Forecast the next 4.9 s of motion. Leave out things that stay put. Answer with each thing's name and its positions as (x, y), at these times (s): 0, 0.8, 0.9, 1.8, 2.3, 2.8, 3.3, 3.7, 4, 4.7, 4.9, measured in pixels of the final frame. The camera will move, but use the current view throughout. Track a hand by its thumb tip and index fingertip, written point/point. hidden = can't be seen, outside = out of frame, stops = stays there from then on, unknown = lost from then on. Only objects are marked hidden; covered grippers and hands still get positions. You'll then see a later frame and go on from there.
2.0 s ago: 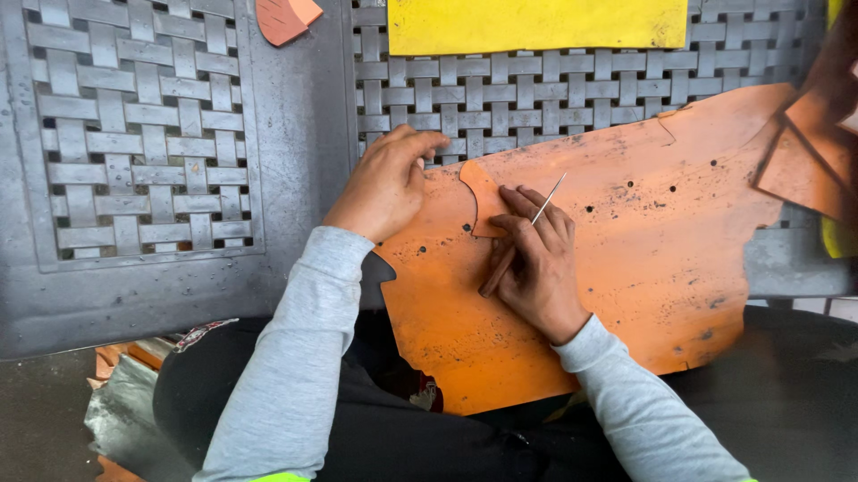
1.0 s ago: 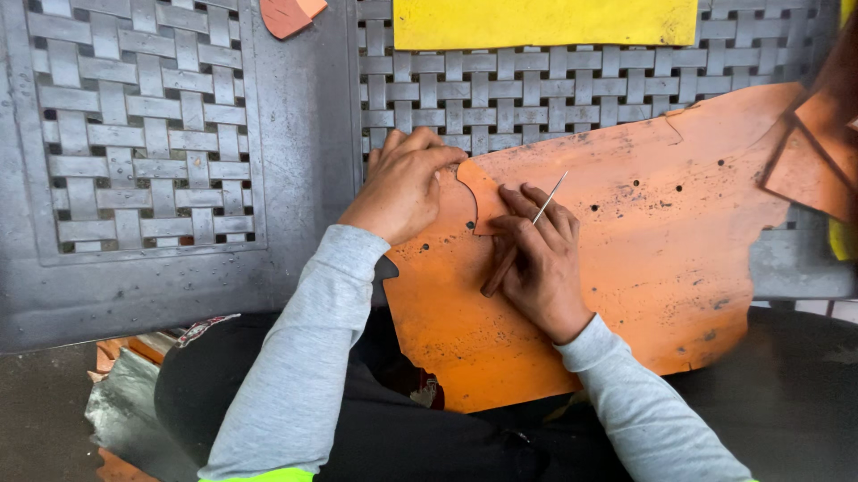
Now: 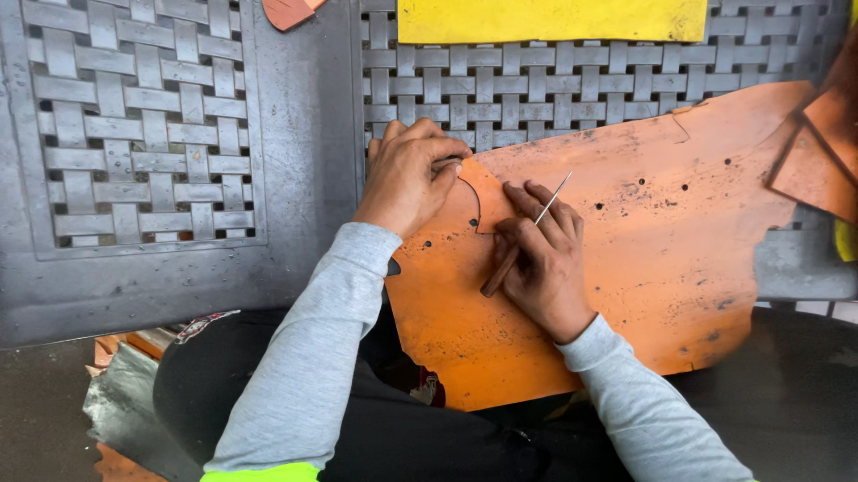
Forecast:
awl with wooden handle: (523, 238) (522, 241) (522, 240) (520, 242) (515, 243) (649, 209) (543, 214) (539, 221) (537, 223) (551, 218) (587, 203)
left hand: (458, 170)/(464, 158) (451, 165)/(462, 158) (456, 167)/(463, 158) (460, 167)/(465, 155) (462, 211)/(471, 180) (485, 227)/(482, 199) (478, 224)/(484, 197) (454, 218)/(483, 195) (454, 216)/(481, 196) (485, 227)/(482, 196) (483, 227)/(482, 196)
right hand: (499, 237)/(503, 227) (498, 239)/(502, 233) (497, 239)/(502, 232) (495, 238)/(499, 232) (493, 244)/(497, 233) (601, 176)/(585, 170) (525, 209)/(518, 193) (514, 236)/(516, 218) (510, 235)/(513, 219) (537, 226)/(526, 204) (573, 203)/(560, 181)

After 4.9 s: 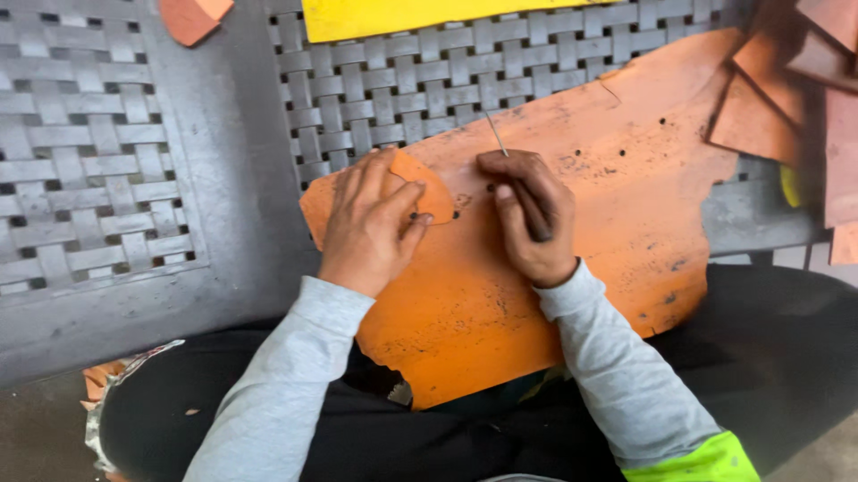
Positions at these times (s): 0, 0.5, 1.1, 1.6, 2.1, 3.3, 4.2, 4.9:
awl with wooden handle: (519, 185) (474, 202) (464, 208) (519, 170) (488, 132) (512, 249) (487, 285) (490, 277)
small curved orange template: (429, 186) (418, 183) (411, 182) (425, 188) (429, 181) (437, 191) stops
left hand: (425, 221)/(419, 189) (418, 218)/(412, 186) (416, 218)/(408, 188) (421, 218)/(416, 187) (419, 217)/(421, 181) (439, 222)/(429, 198) (437, 217)/(428, 194) (430, 203)/(422, 199)
right hand: (506, 186)/(489, 165) (466, 215)/(452, 189) (446, 222)/(443, 204) (492, 168)/(489, 151) (467, 121)/(470, 133) (495, 231)/(508, 250) (480, 269)/(482, 270) (481, 270)/(479, 267)

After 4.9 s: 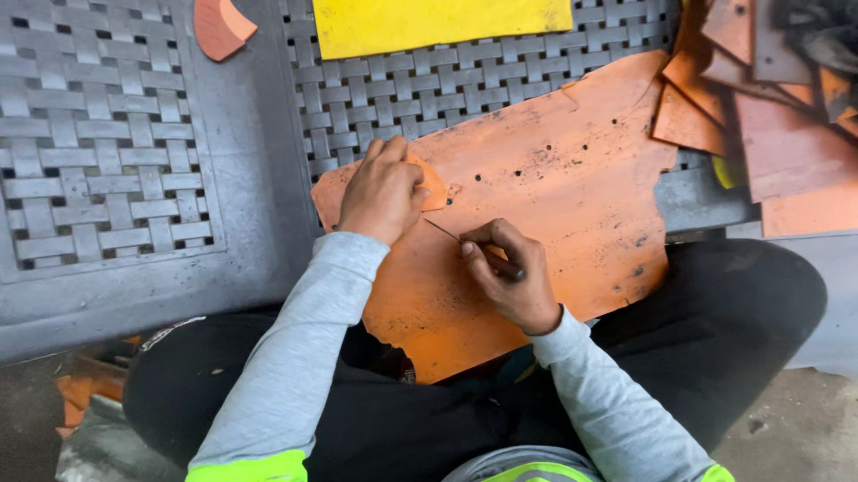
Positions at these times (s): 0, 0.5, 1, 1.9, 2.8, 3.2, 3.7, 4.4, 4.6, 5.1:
awl with wooden handle: (480, 252) (476, 240) (482, 230) (389, 86) (447, 62) (467, 138) (436, 164) (429, 143) (430, 144) (421, 139)
small curved orange template: (428, 182) (429, 178) (428, 177) (406, 152) (405, 147) (418, 172) stops
left hand: (422, 193)/(415, 190) (424, 193)/(417, 183) (423, 193)/(416, 185) (446, 189)/(424, 165) (437, 182)/(427, 172) (435, 189)/(377, 121) (432, 196)/(377, 125) (439, 191)/(384, 129) stops
right hand: (472, 245)/(469, 244) (462, 232)/(463, 231) (467, 221)/(471, 225) (379, 104)/(389, 101) (427, 71)/(440, 76) (448, 138)/(447, 133) (422, 172)/(417, 158) (413, 147)/(430, 157) (411, 149)/(426, 157) (404, 148)/(421, 152)

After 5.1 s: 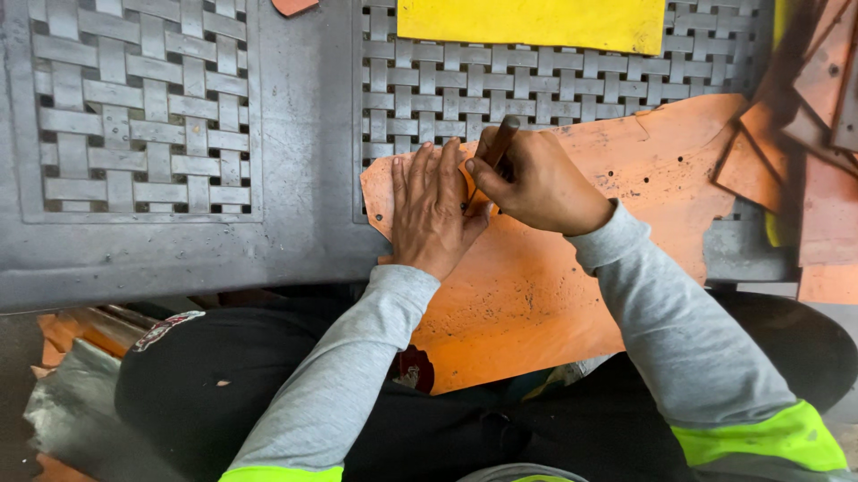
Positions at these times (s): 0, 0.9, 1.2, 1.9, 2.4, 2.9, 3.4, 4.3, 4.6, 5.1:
awl with wooden handle: (491, 158) (483, 137) (479, 160) (685, 222) (658, 236) (640, 199) (630, 179) (633, 188) (551, 232) (525, 244)
small curved orange template: (473, 185) (477, 188) (476, 195) (471, 209) (418, 230) (422, 233) (441, 233) (362, 162) (340, 264) (382, 239)
large orange sheet with holes: (550, 244) (550, 244) (550, 244) (550, 244) (536, 256) (544, 254) (541, 245) stops
left hand: (489, 211)/(451, 139) (491, 209)/(451, 144) (488, 212)/(448, 143) (462, 231)/(469, 178) (412, 256)/(406, 201) (406, 262)/(399, 205) (419, 257)/(417, 226) (381, 193)/(348, 156) (371, 249)/(352, 223) (391, 234)/(385, 197)
right hand: (472, 164)/(487, 171) (464, 146)/(478, 146) (459, 167)/(469, 159) (663, 217)/(666, 200) (631, 242)/(641, 217) (618, 205)/(619, 180) (603, 183)/(605, 159) (626, 173)/(622, 163) (546, 226)/(546, 228) (515, 243)/(515, 235)

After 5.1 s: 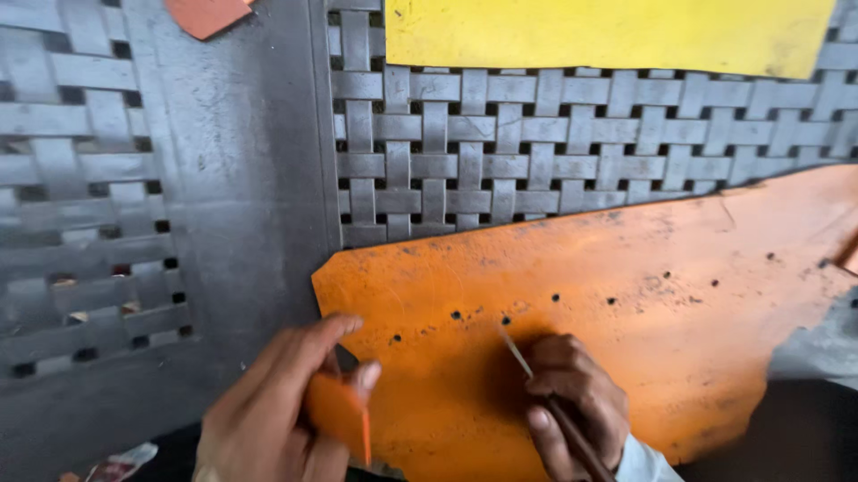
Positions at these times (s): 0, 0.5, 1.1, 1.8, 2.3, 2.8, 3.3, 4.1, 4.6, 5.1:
awl with wooden handle: (552, 406) (616, 406) (604, 402) (653, 393) (613, 381) (629, 389) (633, 391) (641, 388) (578, 359) (564, 350)
small curved orange template: (341, 412) outside (499, 452) (454, 361) (534, 340) (507, 358) (529, 440) (529, 378) (529, 338) (521, 299)
left hand: (359, 382)/(352, 321) (462, 443)/(487, 372) (480, 409)/(485, 340) (442, 343)/(462, 312) (464, 276)/(494, 228) (510, 371)/(527, 342) (357, 260)/(352, 262) (531, 395)/(549, 348) (455, 261)/(478, 228) (453, 275)/(492, 240)
right hand: (538, 403)/(539, 382) (599, 374)/(601, 355) (589, 371)/(590, 359) (639, 364)/(623, 360) (567, 369)/(582, 361) (593, 372)/(601, 354) (600, 368)/(601, 355) (608, 364)/(605, 355) (519, 375)/(552, 338) (527, 355)/(534, 329)

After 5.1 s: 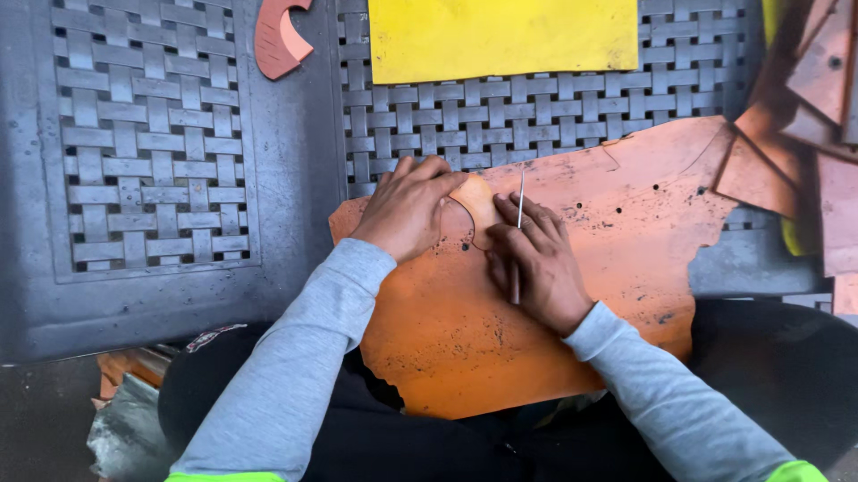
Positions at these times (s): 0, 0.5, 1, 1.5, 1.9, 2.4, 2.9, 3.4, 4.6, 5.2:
left hand: (434, 203)/(460, 178) (438, 187)/(459, 167) (438, 191)/(464, 172) (442, 189)/(463, 172) (440, 190)/(463, 172) (438, 195)/(459, 162) (440, 187)/(460, 173) (441, 194)/(461, 172) (433, 191)/(464, 172) (440, 192)/(465, 170)

